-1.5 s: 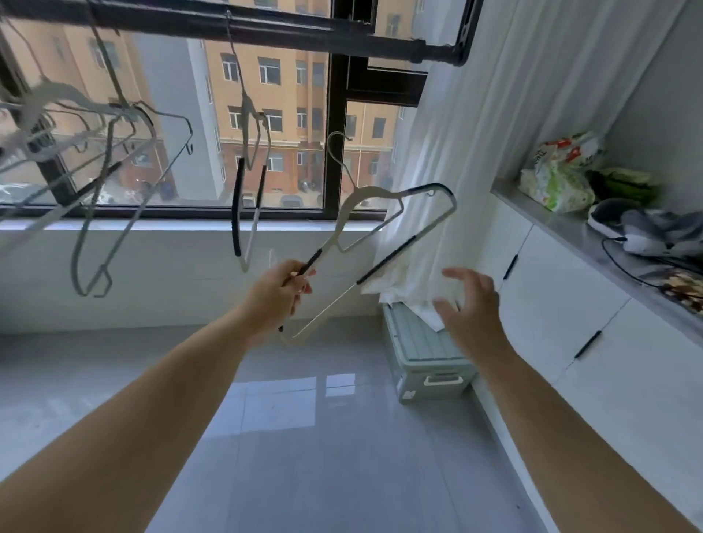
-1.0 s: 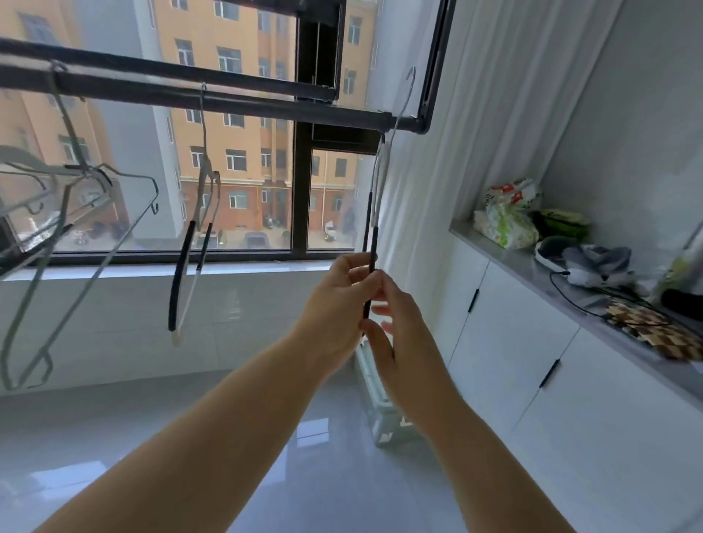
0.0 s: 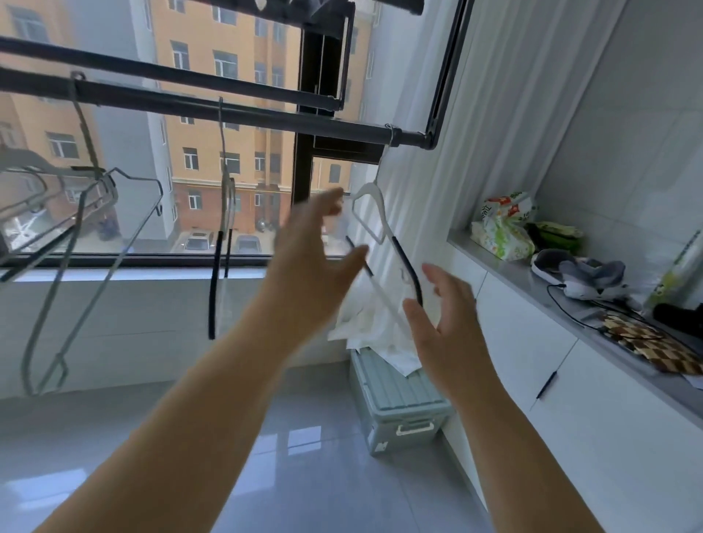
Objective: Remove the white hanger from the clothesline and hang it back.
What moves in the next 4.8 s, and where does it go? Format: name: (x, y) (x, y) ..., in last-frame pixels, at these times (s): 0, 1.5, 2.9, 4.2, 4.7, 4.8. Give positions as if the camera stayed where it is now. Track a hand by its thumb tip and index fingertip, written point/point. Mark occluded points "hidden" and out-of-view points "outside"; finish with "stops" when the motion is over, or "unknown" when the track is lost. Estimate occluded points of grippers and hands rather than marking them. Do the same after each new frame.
white hanger with black grips: (223, 242) (324, 220) (321, 248) stops
green wire hanger: (90, 258) (90, 258) (96, 246) (212, 244) (230, 249) (231, 250)
left hand: (363, 240)/(344, 181) (358, 236)/(346, 231) (10, 323)/(32, 300) (167, 303)/(197, 283) (158, 333)/(186, 303) (143, 348)/(162, 300)
right hand: (407, 294)/(414, 260) (348, 263)/(330, 253) (17, 361)/(51, 327) (223, 304)/(204, 293) (237, 304)/(223, 299) (229, 303)/(217, 309)

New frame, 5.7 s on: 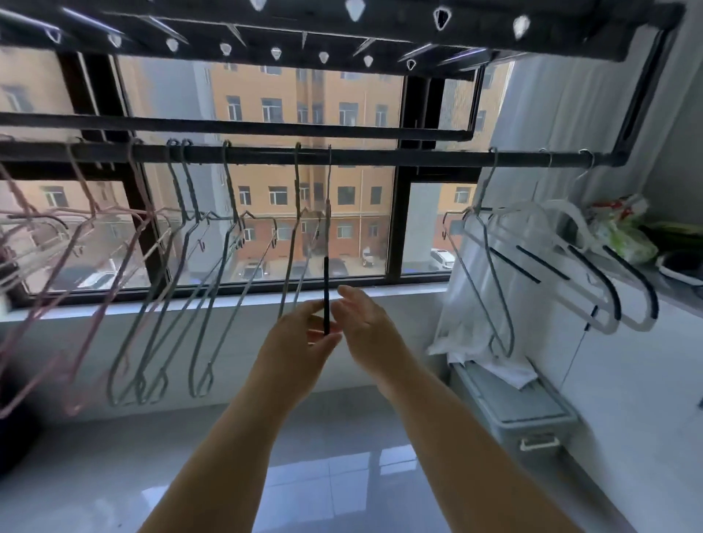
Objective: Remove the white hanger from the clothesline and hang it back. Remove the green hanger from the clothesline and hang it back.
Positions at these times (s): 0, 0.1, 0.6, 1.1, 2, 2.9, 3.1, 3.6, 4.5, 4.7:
green wire hanger: (481, 264) (481, 264) (481, 264) (481, 264) (502, 262) (500, 263) (493, 264) (502, 264) (515, 271) (515, 271)
white hanger with black grips: (326, 258) (330, 259) (413, 238) (427, 248) (434, 261) (466, 259) (462, 257) (464, 256) (454, 261) (454, 261)
green wire hanger: (299, 253) (299, 253) (299, 253) (299, 253) (299, 253) (299, 253) (299, 253) (299, 253) (303, 271) (301, 264)
left hand: (341, 332)/(339, 308) (340, 336)/(348, 317) (426, 328)/(448, 298) (460, 325)/(479, 299) (476, 333)/(459, 286) (502, 328)/(482, 279) (511, 331)/(491, 281) (512, 330)/(489, 279) (287, 302)/(290, 307) (296, 318)/(306, 307)
right hand: (332, 298)/(332, 284) (321, 297)/(319, 287) (427, 284)/(413, 264) (449, 283)/(433, 270) (522, 313)/(518, 285) (543, 297)/(527, 278) (518, 292)/(511, 285) (551, 293)/(533, 281) (293, 345)/(296, 318) (281, 353)/(277, 332)

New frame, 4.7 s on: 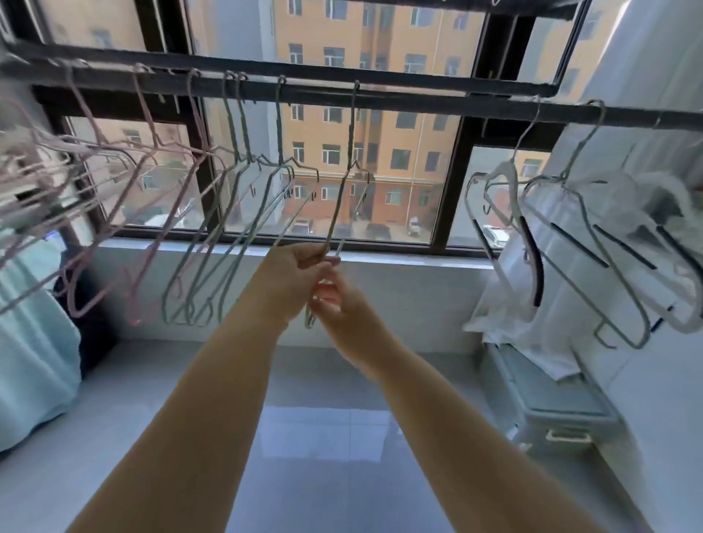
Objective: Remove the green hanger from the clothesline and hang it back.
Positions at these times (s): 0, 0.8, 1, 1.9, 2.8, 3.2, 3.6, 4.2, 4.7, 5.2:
green wire hanger: (343, 214) (440, 223) (438, 224) (436, 239) stops
green wire hanger: (267, 225) (267, 225) (267, 225) (268, 219) (367, 215) (386, 220) (390, 238) stops
green wire hanger: (228, 225) (228, 225) (228, 225) (228, 225) (228, 225) (228, 225) (228, 225) (231, 208) (295, 209) (320, 221)
green wire hanger: (209, 225) (209, 225) (209, 225) (209, 225) (209, 225) (209, 225) (209, 225) (209, 225) (197, 193) (203, 213)
left hand: (332, 268)/(343, 257) (469, 266)/(461, 255) (471, 265)/(462, 252) (252, 250)/(244, 229) (376, 250)/(370, 241) (404, 261)/(393, 244) (217, 237)/(218, 205) (173, 267)/(198, 250) (193, 233)/(191, 197) (170, 248)/(185, 218)
right hand: (314, 300)/(313, 280) (445, 299)/(425, 277) (447, 300)/(429, 278) (266, 308)/(282, 270) (336, 293)/(334, 259) (376, 302)/(366, 269) (314, 321)/(331, 271) (188, 263)/(184, 265) (288, 254)/(277, 245) (309, 257)/(297, 247)

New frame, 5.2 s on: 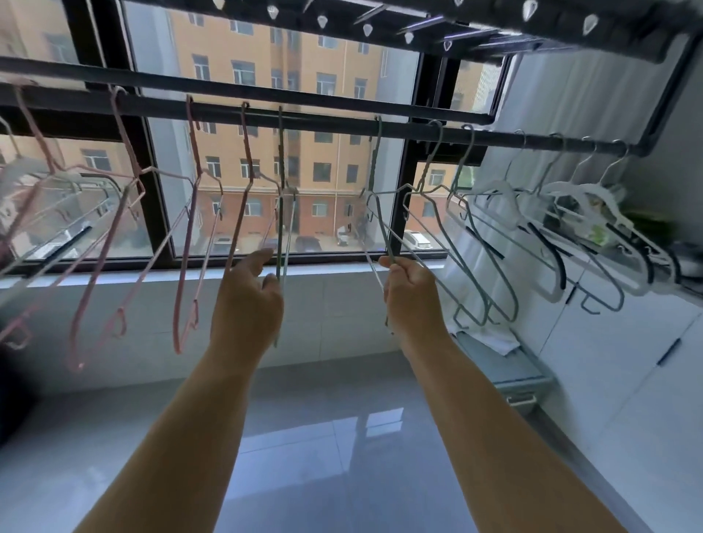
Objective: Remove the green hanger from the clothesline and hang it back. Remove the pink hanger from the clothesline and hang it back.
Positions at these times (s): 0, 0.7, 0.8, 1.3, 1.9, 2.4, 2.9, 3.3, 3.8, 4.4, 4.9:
green wire hanger: (282, 236) (282, 234) (289, 235) (327, 229) (346, 231) (339, 233) (339, 248) stops
pink wire hanger: (244, 231) (244, 231) (244, 231) (244, 231) (244, 231) (244, 231) (241, 215) (262, 214) (283, 214) (287, 246) (287, 246)
pink wire hanger: (198, 247) (198, 247) (198, 247) (198, 247) (198, 247) (198, 247) (198, 247) (198, 247) (198, 247) (188, 231) (215, 225)
left hand: (271, 271)/(273, 242) (285, 283)/(287, 259) (299, 284)/(294, 260) (348, 275)/(341, 252) (370, 274)/(364, 252) (370, 283)/(350, 252) (248, 239)/(231, 203) (268, 262)/(269, 240) (299, 257)/(298, 237) (181, 273)/(181, 254) (216, 271)/(220, 247)
right hand: (396, 267)/(376, 259) (392, 259)/(398, 242) (355, 276)/(354, 252) (334, 295)/(322, 303) (358, 297)/(340, 304) (361, 309)/(347, 318) (249, 295)/(260, 270) (255, 277)/(242, 289) (287, 270)/(280, 282) (162, 312)/(173, 289) (203, 303)/(190, 287)

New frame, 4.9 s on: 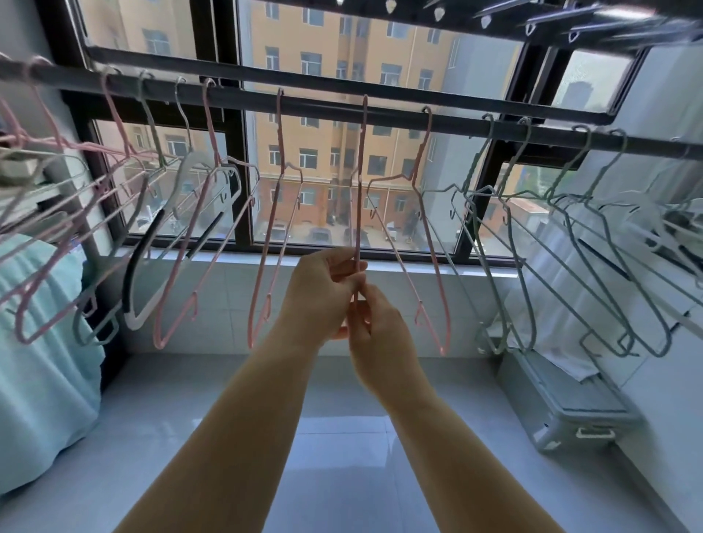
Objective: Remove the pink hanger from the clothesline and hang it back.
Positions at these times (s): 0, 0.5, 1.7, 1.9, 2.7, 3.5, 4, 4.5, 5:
pink wire hanger: (358, 225) (369, 246) stops
pink wire hanger: (275, 242) (271, 230) (317, 247) stops
pink wire hanger: (200, 244) (200, 244) (205, 217) (209, 215) (264, 227) (271, 245) stops
white hanger with black grips: (176, 225) (176, 225) (176, 225) (176, 225) (176, 225) (191, 215) (203, 217) (196, 229) (196, 229)
green wire hanger: (130, 242) (130, 242) (130, 242) (130, 242) (130, 242) (130, 242) (130, 242) (133, 205) (154, 202)
left hand: (362, 272)/(364, 248) (265, 243)/(248, 207) (175, 238)/(162, 203) (193, 246)/(194, 227) (222, 246)/(222, 214) (181, 238)/(180, 209) (194, 236)/(193, 209) (124, 252)/(137, 224) (136, 253)/(151, 226)
right hand: (350, 303)/(336, 285) (289, 289)/(303, 243) (182, 300)/(199, 252) (155, 306)/(171, 276) (199, 295)/(219, 261) (135, 287)/(134, 265) (146, 291)/(166, 261) (73, 310)/(105, 250) (85, 313)/(111, 253)

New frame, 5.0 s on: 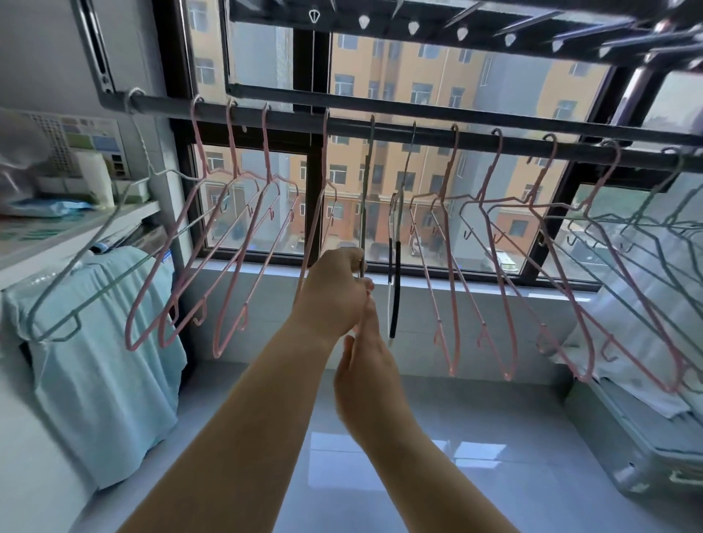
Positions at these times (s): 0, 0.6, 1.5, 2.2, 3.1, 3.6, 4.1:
green wire hanger: (362, 231) (346, 262) stops
pink wire hanger: (316, 231) (312, 239) (283, 257) stops
pink wire hanger: (253, 253) (253, 253) (240, 244) (239, 252) stops
pink wire hanger: (209, 251) (209, 251) (209, 251) (209, 251) (200, 224) (194, 219) (218, 224)
pink wire hanger: (176, 251) (176, 251) (176, 251) (128, 230) (62, 211) stops
left hand: (366, 280)/(371, 254) (318, 276)/(309, 256) (158, 211)/(151, 184) (137, 243)/(164, 244) (194, 245)/(205, 230) (190, 240)/(201, 224) (207, 244)/(219, 228)
right hand: (340, 335)/(353, 280) (266, 328)/(292, 274) (169, 312)/(194, 253) (114, 330)/(122, 263) (139, 306)/(178, 259) (101, 270)/(171, 246) (160, 301)/(201, 249)

